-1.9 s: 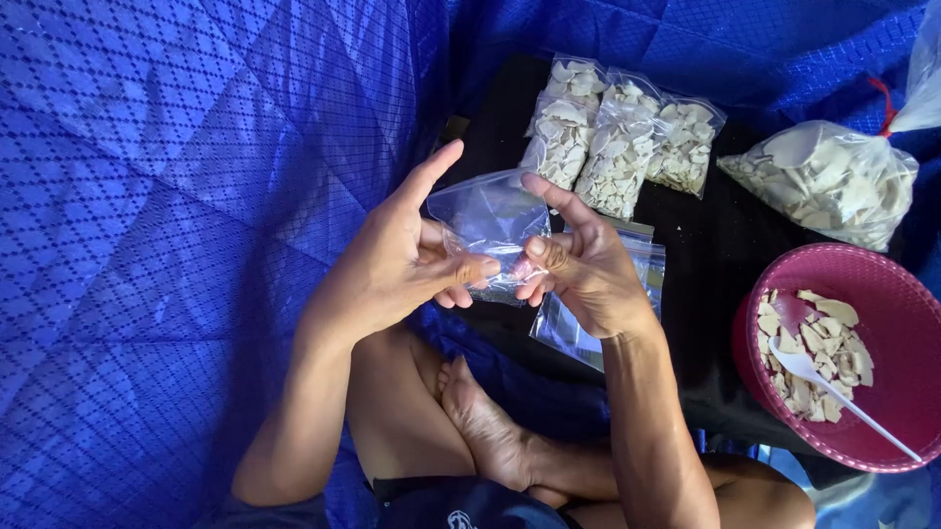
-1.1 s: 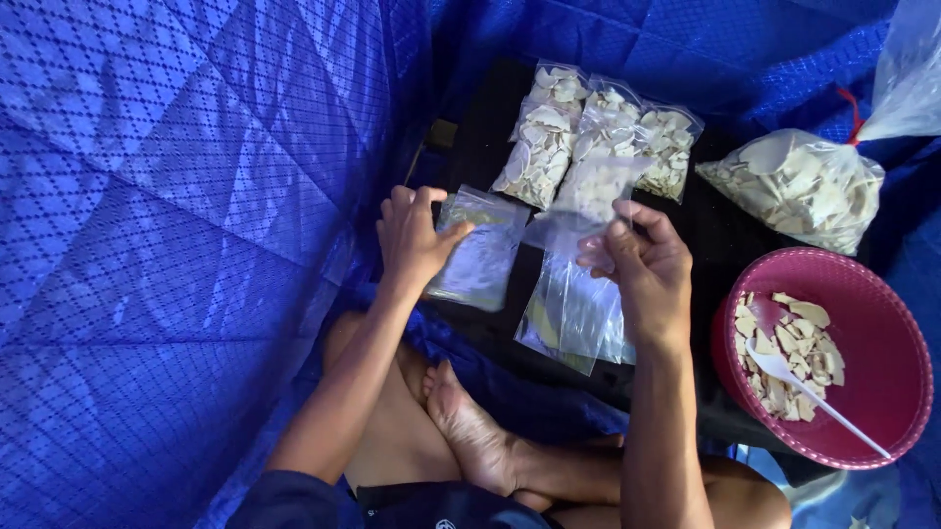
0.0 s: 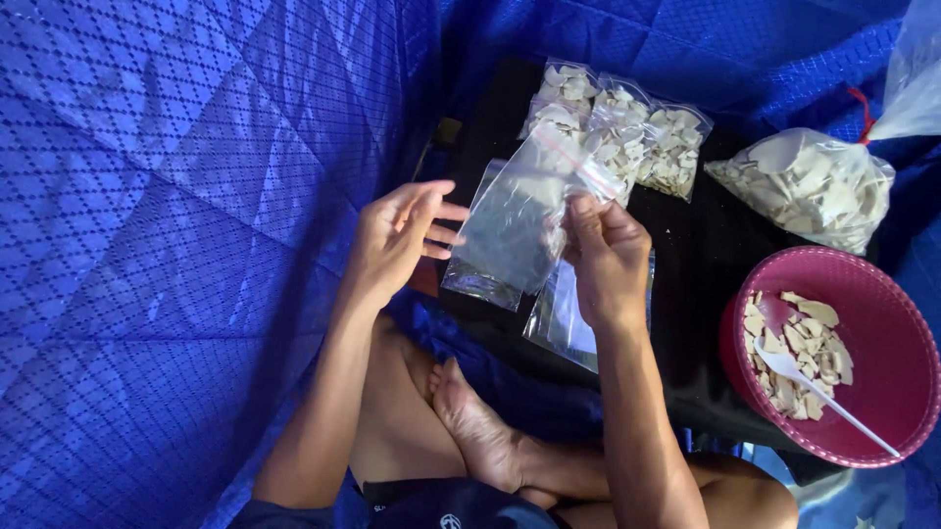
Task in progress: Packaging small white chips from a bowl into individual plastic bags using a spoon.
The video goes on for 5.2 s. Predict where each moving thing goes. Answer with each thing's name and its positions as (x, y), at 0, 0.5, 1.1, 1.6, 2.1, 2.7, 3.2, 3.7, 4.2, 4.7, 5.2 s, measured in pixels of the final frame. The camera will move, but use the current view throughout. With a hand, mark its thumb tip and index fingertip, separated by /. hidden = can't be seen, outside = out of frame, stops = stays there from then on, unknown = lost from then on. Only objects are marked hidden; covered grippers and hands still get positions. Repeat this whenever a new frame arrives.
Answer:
small clear zip bag: (532, 206) (620, 186) (524, 218) (514, 237) (519, 237) (540, 243) (524, 253) (508, 232) (496, 251) stops
small clear zip bag: (447, 223) (472, 196) (457, 192) (460, 219) (459, 221) (413, 228) (399, 246) (411, 259) (398, 270) (478, 250) (478, 259)
left hand: (435, 194)/(450, 185) (425, 191)/(448, 185) (514, 269)/(503, 190) (507, 269)/(511, 255) (501, 247)/(515, 237) (430, 217)/(436, 187) (396, 213)/(348, 148) (409, 210)/(415, 167) (390, 213)/(379, 166) (471, 271)/(423, 152) (487, 258)/(456, 153)
right hand: (580, 196)/(568, 215) (683, 199)/(666, 188) (558, 200)/(579, 168) (548, 207)/(560, 175) (541, 246)/(538, 232) (567, 223)/(562, 226) (543, 258)/(532, 244) (538, 224)/(528, 212) (526, 269)/(503, 261) (520, 227)/(552, 174) (510, 269)/(550, 183)

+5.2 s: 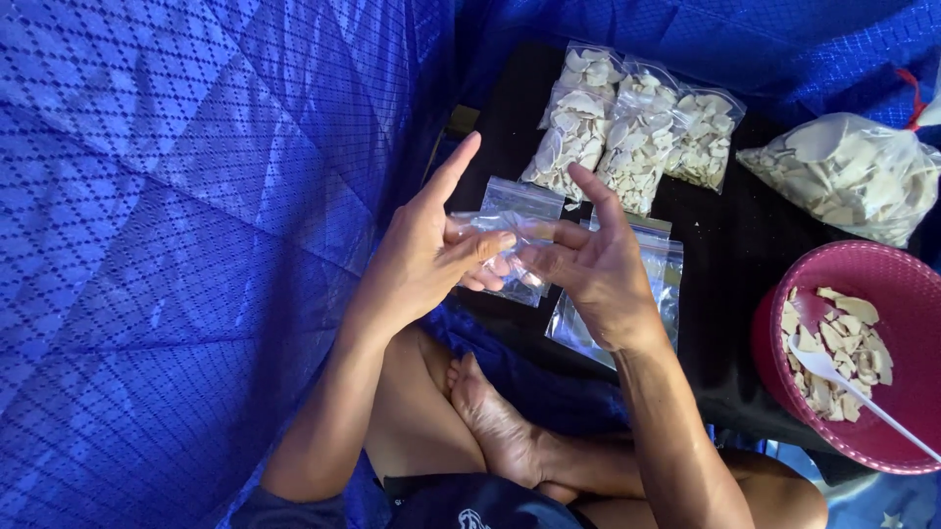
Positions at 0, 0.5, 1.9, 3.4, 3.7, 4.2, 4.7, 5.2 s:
small clear zip bag: (500, 250) (501, 245) (512, 253) (524, 241) (501, 239) (514, 248) stops
thin stack of clear zip bags: (513, 247) (513, 247) (513, 247) (513, 247) (503, 242) (547, 265) stops
stack of empty clear zip bags: (620, 297) (620, 297) (620, 297) (620, 297) (620, 297) (620, 297) (687, 309) (740, 334)
left hand: (510, 249)/(475, 139) (507, 258)/(484, 142) (506, 271)/(501, 150) (482, 240)/(461, 207) (471, 238)/(450, 207) (527, 250)/(523, 224) (598, 291)/(567, 251) (617, 289)/(615, 245)
right hand: (532, 260)/(572, 169) (535, 271)/(581, 159) (566, 258)/(595, 167) (557, 241)/(568, 220) (533, 243)/(536, 217) (644, 272)/(679, 247) (633, 300)/(682, 260) (660, 294)/(689, 267)

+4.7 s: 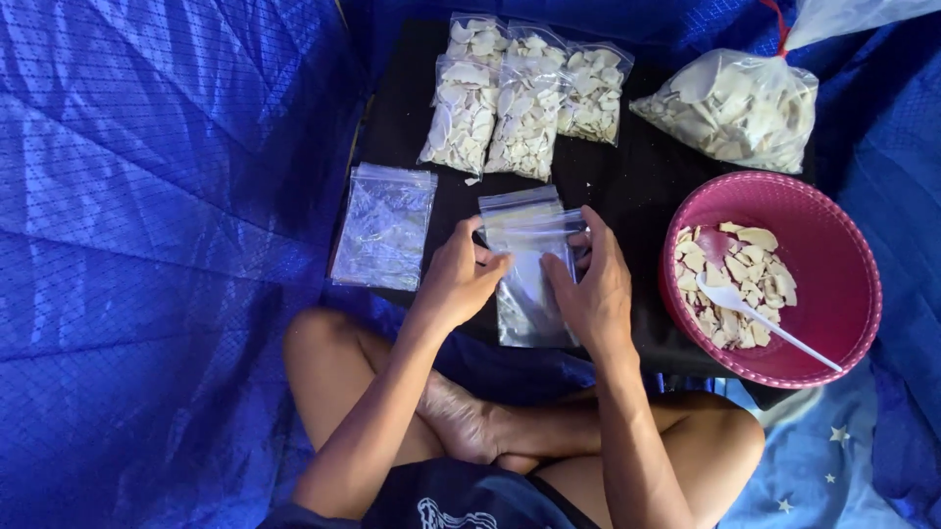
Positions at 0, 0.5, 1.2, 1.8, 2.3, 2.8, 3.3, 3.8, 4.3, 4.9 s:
stack of empty clear zip bags: (531, 267) (543, 272) (639, 239) (578, 244) (617, 235) (610, 224) (534, 215) (477, 252) (398, 256) (363, 228)
left hand: (507, 260)/(477, 225) (512, 255)/(507, 211) (499, 227)/(488, 200) (510, 200)/(503, 143) (474, 166)/(449, 111) (465, 163)/(466, 165) (446, 167)/(458, 167) (422, 165)/(449, 138) (362, 222)/(347, 177) (351, 167)/(382, 198)
right hand: (546, 262)/(585, 212) (567, 251)/(591, 218) (652, 209)/(694, 158) (604, 225)/(609, 221) (648, 230)/(660, 222) (649, 209)/(654, 207) (584, 188)/(592, 175) (512, 213)/(518, 202) (440, 227)/(434, 227) (421, 179)/(423, 199)

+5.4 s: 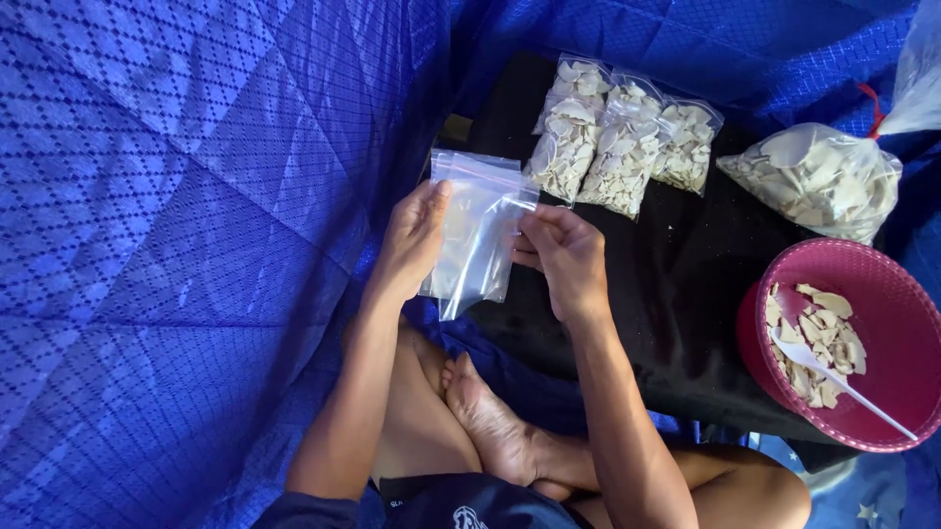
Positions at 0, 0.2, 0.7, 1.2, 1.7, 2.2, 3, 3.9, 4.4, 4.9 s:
small clear zip bag: hidden (549, 229) (565, 248) (565, 248) (565, 248) (565, 248) (587, 288) (652, 277) (717, 283) (718, 289)
left hand: (446, 187)/(466, 206) (432, 182)/(461, 196) (455, 205)/(470, 193) (442, 199)/(466, 195) (425, 218)/(443, 205) (463, 211)/(447, 193) (553, 279)/(555, 278) (600, 249)/(604, 257) (676, 289)/(674, 285) (694, 301)/(688, 297)
right hand: (526, 222)/(526, 213) (593, 222)/(591, 210) (523, 238)/(532, 227) (529, 234)/(541, 218) (492, 219)/(476, 214) (525, 233)/(541, 207) (580, 298)/(584, 266) (710, 284)/(707, 272) (719, 318)/(725, 294) (697, 310)/(687, 299)

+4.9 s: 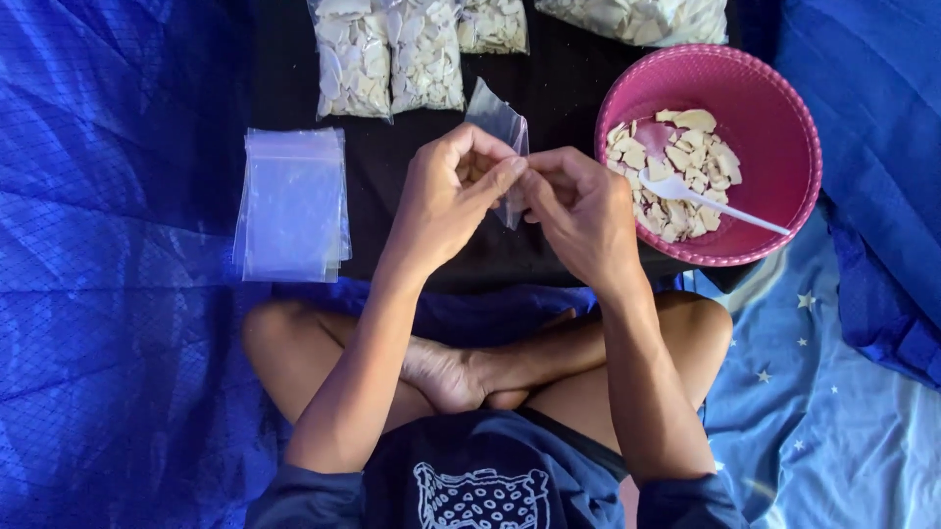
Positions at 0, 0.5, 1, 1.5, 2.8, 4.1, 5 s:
white plastic spoon: (707, 201) (707, 201) (707, 201) (707, 201) (707, 201) (707, 201) (685, 152)
small clear zip bag: (500, 147) (499, 163) (492, 164) (506, 168) (525, 202) (524, 248) (560, 196)
left hand: (518, 168)/(515, 165) (520, 178)/(504, 203) (517, 188)/(496, 198) (516, 207)/(472, 226) (504, 248)/(522, 121) (536, 275)/(545, 220) (590, 219)/(584, 131)
right hand: (528, 175)/(519, 167) (521, 189)/(517, 193) (521, 192)/(532, 207) (546, 198)/(553, 199) (535, 230)/(533, 165) (657, 223)/(648, 195) (684, 164)/(674, 156)

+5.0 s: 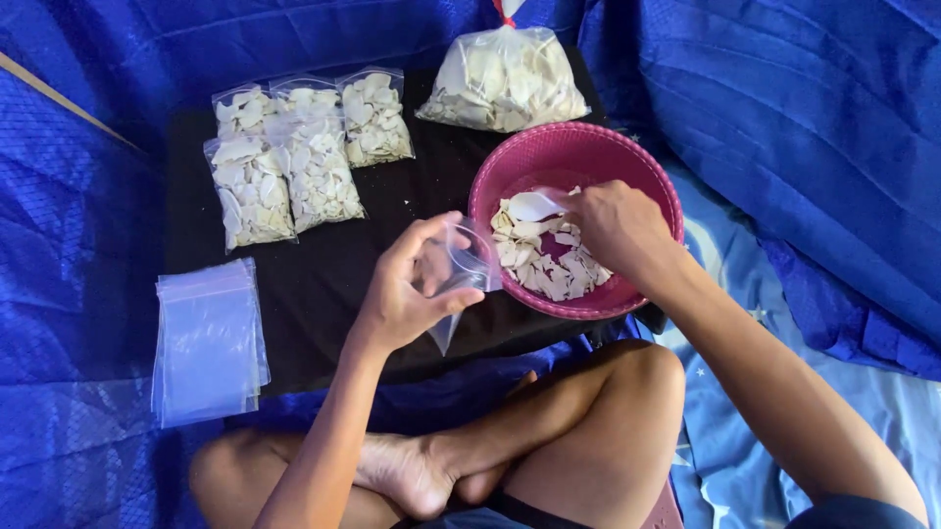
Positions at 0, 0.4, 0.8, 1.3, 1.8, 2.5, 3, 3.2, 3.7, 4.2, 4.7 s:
white plastic spoon: (569, 206) (571, 224) (602, 177) (564, 226) (500, 243) (558, 223) (557, 205) (508, 225) (525, 194) (634, 229) (572, 242)
small clear zip bag: (459, 276) (446, 284) (439, 287) (442, 289) (456, 281) (449, 283) (446, 281) (452, 280) (443, 283) (450, 284) (453, 286)
left hand: (482, 296)/(458, 218) (473, 302)/(443, 215) (465, 302)/(433, 214) (466, 303)/(432, 213) (489, 300)/(449, 206) (476, 301)/(427, 209) (473, 295)/(424, 208) (476, 295)/(426, 209) (471, 302)/(421, 211) (478, 302)/(428, 213) (481, 302)/(429, 214)
right hand: (573, 215)/(565, 209) (579, 233)/(569, 229) (611, 185)/(608, 192) (569, 238)/(559, 231) (515, 239)/(512, 255) (556, 228)/(546, 224) (572, 216)/(550, 208) (519, 234)/(498, 222) (553, 211)/(523, 190) (646, 223)/(648, 243) (562, 236)/(555, 236)

